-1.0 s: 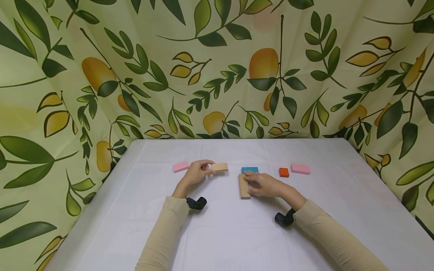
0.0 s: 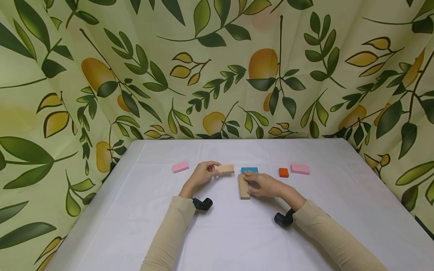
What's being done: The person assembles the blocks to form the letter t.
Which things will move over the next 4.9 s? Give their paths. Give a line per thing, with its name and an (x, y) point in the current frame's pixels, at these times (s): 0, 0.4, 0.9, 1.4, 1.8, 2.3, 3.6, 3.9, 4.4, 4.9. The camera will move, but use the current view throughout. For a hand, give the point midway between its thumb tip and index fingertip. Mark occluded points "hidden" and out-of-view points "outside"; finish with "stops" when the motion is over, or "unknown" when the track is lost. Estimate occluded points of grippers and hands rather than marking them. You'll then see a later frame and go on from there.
left hand: (223, 171) (224, 171) (226, 171) (227, 172) stops

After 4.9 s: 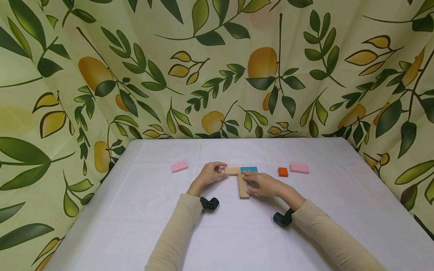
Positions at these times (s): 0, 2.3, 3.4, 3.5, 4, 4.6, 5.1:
left hand: (230, 172) (204, 168) (189, 166) (188, 166) (180, 166) (177, 167) (176, 169)

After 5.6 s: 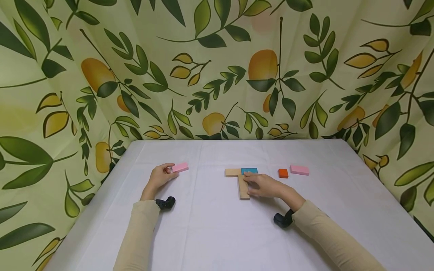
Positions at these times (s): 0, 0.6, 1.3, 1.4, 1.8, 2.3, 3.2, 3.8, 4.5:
pink rectangular block: (180, 168) (180, 167) (182, 167) (183, 167) (186, 166) (190, 164) (200, 162) (205, 161) (214, 161)
left hand: (176, 170) (176, 171) (178, 170) (178, 170) (182, 169) (187, 167) (198, 164) (203, 164) (211, 164)

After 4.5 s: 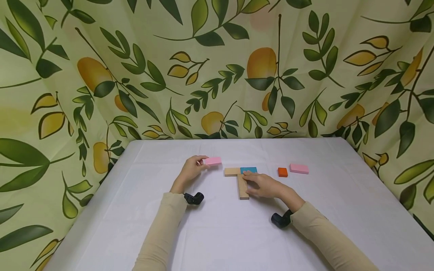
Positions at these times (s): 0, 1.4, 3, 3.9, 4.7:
pink rectangular block: (212, 161) (222, 161) (229, 162) stops
left hand: (210, 163) (220, 162) (227, 162) stops

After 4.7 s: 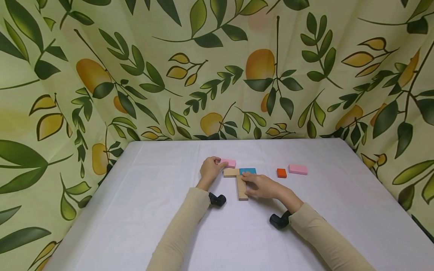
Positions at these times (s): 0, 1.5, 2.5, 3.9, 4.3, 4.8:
pink rectangular block: (229, 163) (230, 162) (230, 161) (233, 160) (235, 159) (237, 160)
left hand: (226, 162) (227, 160) (231, 163) (235, 162) (237, 162) (239, 163)

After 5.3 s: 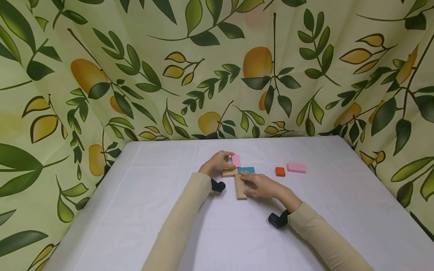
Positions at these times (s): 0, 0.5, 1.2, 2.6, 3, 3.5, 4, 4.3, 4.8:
left hand: (238, 162) (238, 162) (238, 161) (235, 162) (231, 172) (230, 174) (231, 174) (232, 168) (236, 160)

